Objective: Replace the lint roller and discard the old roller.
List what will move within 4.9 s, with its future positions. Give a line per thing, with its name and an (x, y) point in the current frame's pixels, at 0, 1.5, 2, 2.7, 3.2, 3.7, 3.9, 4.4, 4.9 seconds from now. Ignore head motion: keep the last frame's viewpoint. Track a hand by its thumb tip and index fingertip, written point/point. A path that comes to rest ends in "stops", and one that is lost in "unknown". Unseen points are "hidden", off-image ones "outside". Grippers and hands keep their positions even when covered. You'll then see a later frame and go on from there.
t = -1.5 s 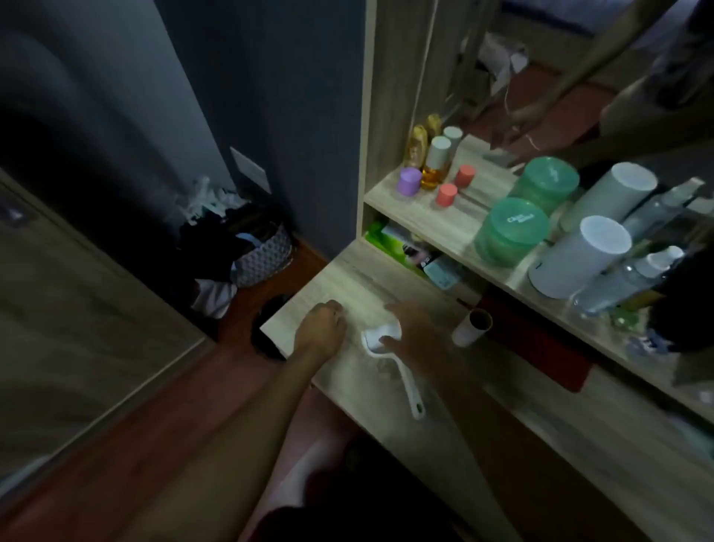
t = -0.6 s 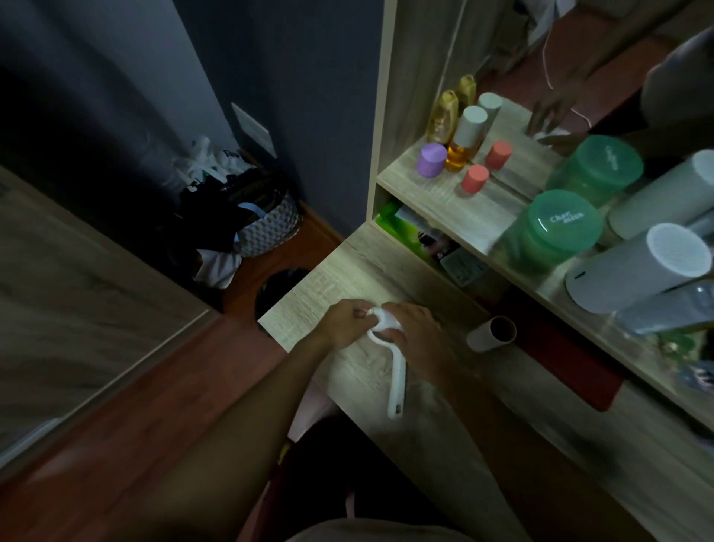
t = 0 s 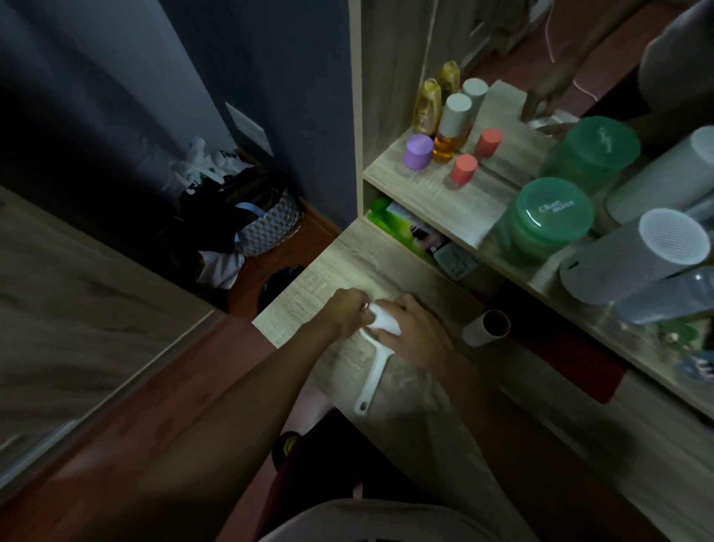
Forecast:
white lint roller handle: (378, 364) (369, 353) (373, 349) (365, 346) (367, 404) stops
old white lint roll: (383, 320) (388, 308) (395, 317) (416, 319) (406, 338) (414, 357) (422, 355) (439, 344) (427, 342)
white round end cap: hidden hidden hidden hidden hidden (385, 330) (385, 331) (389, 367) (391, 364)
left hand: (370, 316)/(360, 319) (364, 306)/(366, 296) (375, 305)/(382, 287) (344, 293)/(343, 280) (397, 298)/(401, 306) (391, 313)/(400, 327) (390, 316)/(396, 323) (395, 375)/(396, 347) (394, 305)/(396, 301)
right hand: (376, 330)/(378, 300) (377, 310)/(383, 290) (385, 307)/(393, 289) (409, 304)/(413, 294) (393, 327)/(394, 308) (399, 345)/(407, 324) (409, 339)/(418, 321) (430, 328)/(434, 328) (411, 334)/(409, 350)

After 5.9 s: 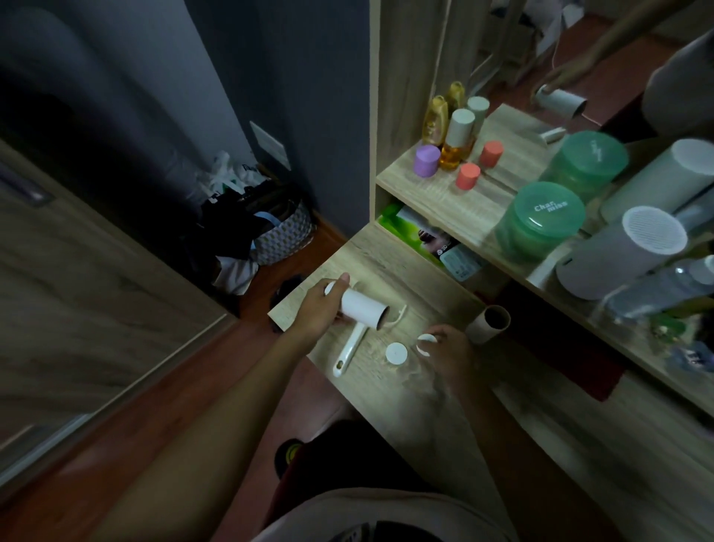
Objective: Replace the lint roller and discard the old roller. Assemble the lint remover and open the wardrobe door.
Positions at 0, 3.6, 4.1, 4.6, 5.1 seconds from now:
old white lint roll: (360, 307) (298, 317) (298, 317) hidden hidden
left hand: (344, 273)/(348, 286) (193, 215)/(203, 200) (279, 212)/(291, 194) (370, 295)/(383, 274) (391, 341)/(400, 316)
right hand: (422, 344)/(425, 342) (195, 220)/(227, 201) (326, 256)/(363, 228) (441, 339)/(467, 312) (459, 345)/(490, 302)

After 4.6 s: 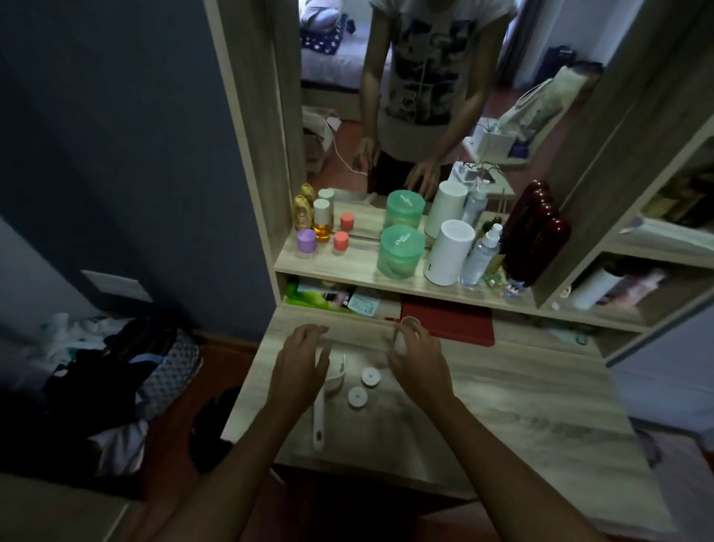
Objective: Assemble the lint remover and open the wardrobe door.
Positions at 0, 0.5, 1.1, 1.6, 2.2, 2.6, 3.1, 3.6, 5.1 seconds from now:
new white lint roll: (406, 334) (404, 335) (397, 348) (368, 354) (335, 347) (310, 340) (302, 336) stops
white round end cap: (357, 397) (357, 397) (363, 394) (349, 367) (310, 361) (284, 341) (277, 339) (281, 340) hidden
white round end cap: (370, 377) (370, 377) (370, 377) (370, 377) (370, 377) (370, 377) (365, 377) (348, 329) (327, 311)
left hand: (324, 351)/(324, 331) (354, 382)/(349, 360) (362, 393)/(357, 382) (344, 361)/(346, 353) (307, 356)/(307, 348) (299, 334)/(285, 329) (286, 330)/(285, 331) (290, 329)/(290, 330) (288, 330)/(295, 342)
right hand: (389, 354)/(395, 327) (400, 356)/(402, 315) (413, 338)/(405, 317) (390, 375)/(387, 336) (358, 338)/(357, 324) (343, 329)/(341, 324) (364, 380)/(355, 366) (349, 330)/(349, 320) (329, 315)/(321, 302)

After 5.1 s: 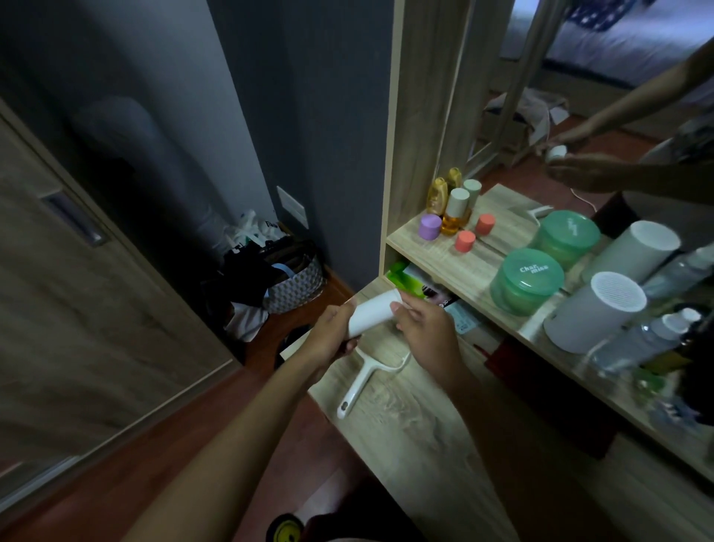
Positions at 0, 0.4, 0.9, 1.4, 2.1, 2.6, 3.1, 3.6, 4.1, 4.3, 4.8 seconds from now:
white lint roller handle: (365, 373) (365, 373) (365, 373) (365, 373) (365, 373) (365, 373) (365, 376) (409, 344) (403, 330) (401, 323) (410, 313)
new white lint roll: (374, 313) (373, 314) (380, 314) (381, 317) (379, 314) (361, 312) (336, 297) (344, 294) (371, 292) (377, 292) (384, 286)
white round end cap: hidden hidden hidden hidden hidden (349, 344) (328, 324) (334, 321) (361, 321) (364, 322) (368, 317)
white round end cap: (398, 302) (399, 304) (409, 307) (412, 312) (404, 298) (371, 284) (342, 267) (351, 265) (380, 266) (388, 263) (396, 257)
left hand: (354, 299)/(358, 314) (352, 297)/(354, 312) (362, 296)/(363, 311) (361, 299)/(363, 315) (370, 294)/(365, 316) (370, 291)/(373, 273) (335, 273)/(344, 280) (338, 271)/(352, 284) (365, 274)/(376, 268) (373, 272)/(389, 265) (380, 265)/(394, 259)
right hand: (395, 306)/(398, 290) (397, 305)/(396, 290) (412, 304)/(406, 291) (417, 310)/(409, 296) (402, 304)/(399, 287) (375, 287)/(373, 275) (367, 372)/(384, 378) (411, 364)/(415, 335) (360, 345)/(428, 266) (360, 346)/(424, 263) (363, 335)/(434, 251)

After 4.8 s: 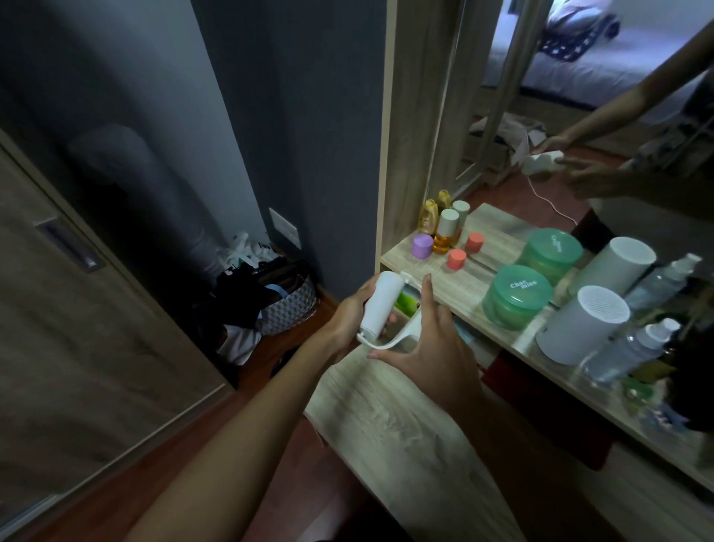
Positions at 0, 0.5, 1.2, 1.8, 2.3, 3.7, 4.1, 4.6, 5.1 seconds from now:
white lint roller handle: (411, 331) (422, 349) (429, 347) (434, 355) (430, 365) (177, 293) outside (53, 261) (110, 261)
new white lint roll: (382, 305) (383, 315) (399, 316) (404, 325) (397, 327) (188, 239) (12, 265) (89, 250) (137, 259)
white round end cap: (393, 277) (394, 286) (409, 285) (418, 296) hidden hidden hidden hidden hidden
wooden sliding wardrobe door: (84, 346) (84, 346) (84, 346) (84, 346) (84, 346) (84, 346) (84, 346) (84, 346) outside
left hand: (377, 285)/(390, 279) (381, 284)/(401, 290) (400, 285)/(416, 287) (405, 299)/(419, 296) (407, 300)/(416, 289) (111, 276)/(120, 240) outside (16, 289)/(24, 250) (42, 270)/(62, 243)
right hand: (364, 354)/(429, 271) (394, 314)/(413, 282) (432, 298)/(422, 316) (434, 302)/(417, 309) (415, 293)/(399, 309) (214, 296)/(238, 219) (38, 299)/(45, 256) (106, 278)/(108, 254) (146, 288)/(148, 265)

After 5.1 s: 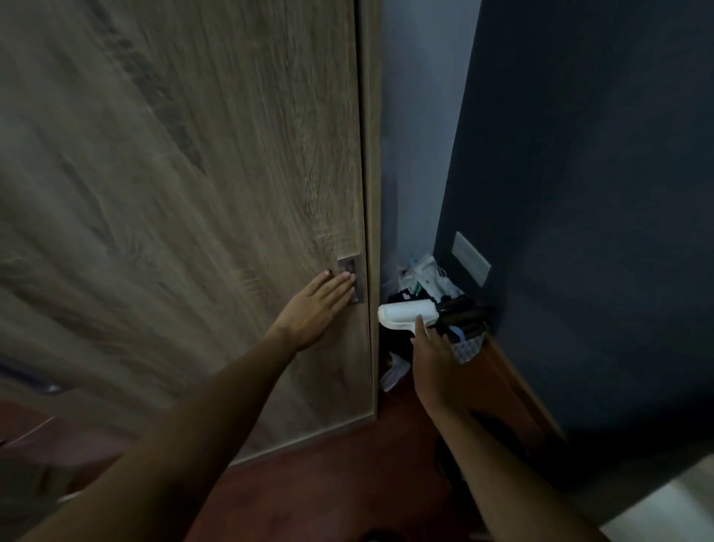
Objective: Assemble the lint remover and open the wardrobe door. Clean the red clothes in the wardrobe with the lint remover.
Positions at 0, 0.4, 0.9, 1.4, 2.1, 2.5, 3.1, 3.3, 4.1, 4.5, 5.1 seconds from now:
white lint roller handle: (414, 327) (398, 327) (353, 347) (259, 306) (184, 332) (185, 332) (200, 258) (236, 222) (151, 85) (125, 158) (175, 234)
new white lint roll: (408, 312) (393, 309) (340, 325) (236, 274) (158, 301) (160, 303) (171, 207) (211, 169) (97, 45) (74, 132) (141, 219)
wooden sliding wardrobe door: (195, 224) (180, 227) (31, 251) outside outside outside outside stops
red polo shirt: hidden hidden hidden (135, 191) (135, 191) (135, 191) (135, 191) (135, 191) (132, 190) (126, 185) (107, 180)
left hand: (329, 308)/(353, 282) (320, 315)/(348, 283) (266, 342)/(289, 303) (161, 368)/(171, 324) (47, 403)/(41, 349) (19, 413)/(2, 355) (55, 229)/(61, 227) (87, 151)/(93, 155) (8, 142)/(22, 135) outside outside
right hand: (413, 351)/(420, 323) (397, 347)/(404, 315) (347, 355)/(362, 326) (250, 316)/(261, 282) (173, 341)/(185, 308) (175, 346)/(186, 312) (183, 264)/(205, 224) (212, 223)/(247, 186) (141, 89)/(136, 58) (118, 163)/(107, 139) (168, 239)/(161, 221)

